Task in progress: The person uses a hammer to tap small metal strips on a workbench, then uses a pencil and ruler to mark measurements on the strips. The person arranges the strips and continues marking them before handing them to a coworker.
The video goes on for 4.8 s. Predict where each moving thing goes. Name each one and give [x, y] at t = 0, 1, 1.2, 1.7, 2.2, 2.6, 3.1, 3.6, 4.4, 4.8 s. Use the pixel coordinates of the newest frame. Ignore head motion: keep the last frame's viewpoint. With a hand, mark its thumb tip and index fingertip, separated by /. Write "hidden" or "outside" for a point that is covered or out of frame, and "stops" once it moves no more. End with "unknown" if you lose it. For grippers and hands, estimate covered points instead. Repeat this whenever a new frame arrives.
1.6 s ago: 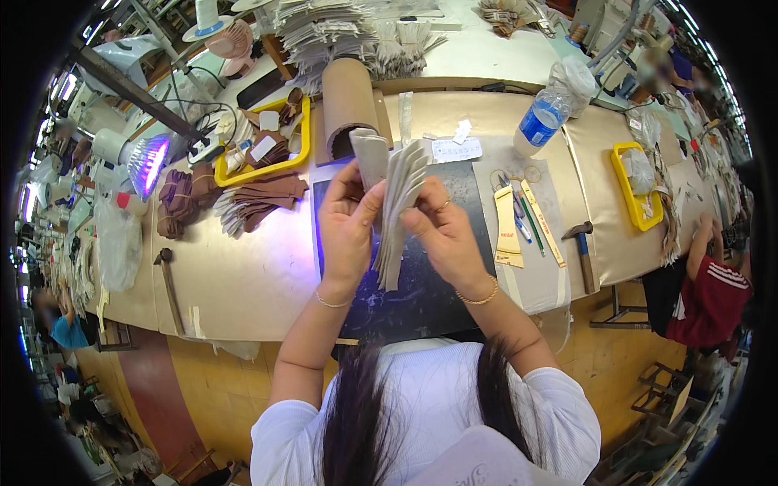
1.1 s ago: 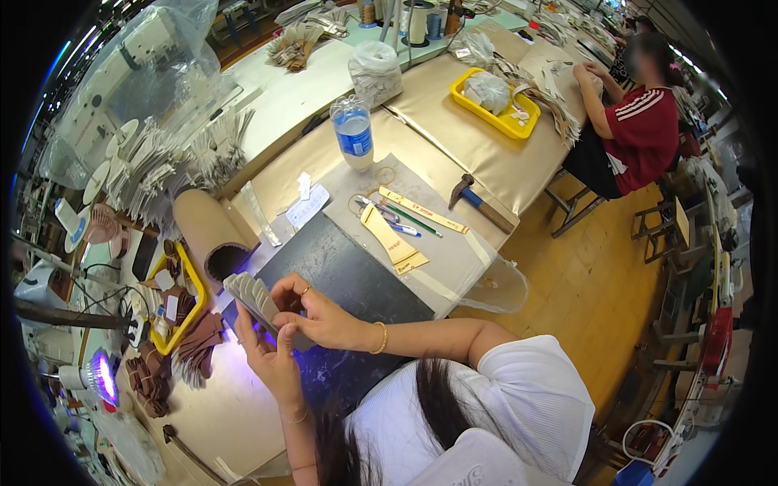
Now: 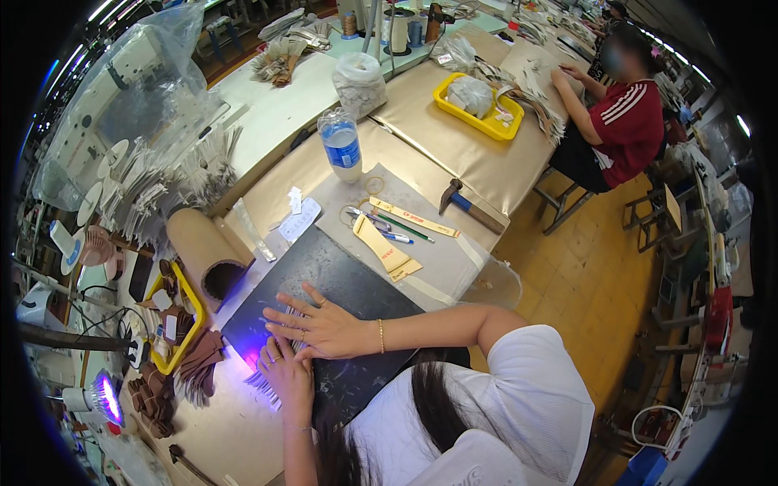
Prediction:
stack of grey strips: [277, 355] [282, 345] [283, 347] [283, 345] [263, 333] [288, 334] [305, 325] [284, 320] [251, 195] [206, 143]
yellow rubber band: [376, 185] [376, 185] [376, 185] [376, 185] [374, 175] [328, 289] [338, 400] [328, 298] hidden hidden
left hand: [300, 354]/[272, 328] [297, 348]/[266, 331] [298, 347]/[268, 329] [291, 355]/[269, 342] [276, 354]/[261, 342] [269, 347]/[285, 309] [297, 339]/[306, 328] [299, 340]/[271, 325] [310, 338]/[274, 326] [321, 334]/[298, 324]
right hand: [297, 357]/[270, 323] [292, 299]/[277, 276] [372, 222]/[353, 205] [389, 183]/[390, 177] [374, 178]/[373, 174] [319, 306]/[307, 260] [365, 408]/[326, 395] [326, 348]/[291, 260] [246, 180]/[244, 156] [209, 154]/[212, 141]

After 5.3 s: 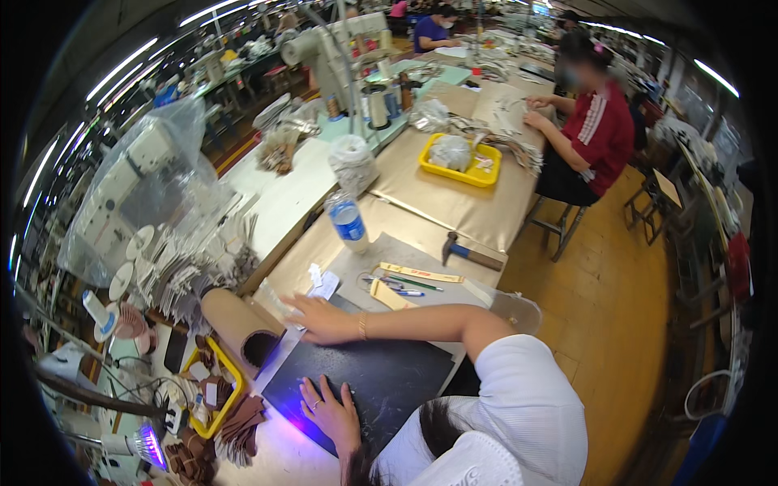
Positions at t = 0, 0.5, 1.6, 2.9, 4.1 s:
large bunch of curved grey strips: [508, 142] [508, 142] [508, 142] [508, 142] [493, 129]
left hand: [344, 388]/[320, 380] [331, 381]/[309, 371] [394, 411]/[402, 379] [538, 219]/[533, 228] [482, 137]/[478, 147]
right hand: [303, 337]/[285, 319] [420, 405]/[410, 390] [478, 408]/[474, 395] [592, 302]/[596, 306] [595, 255]/[593, 259]

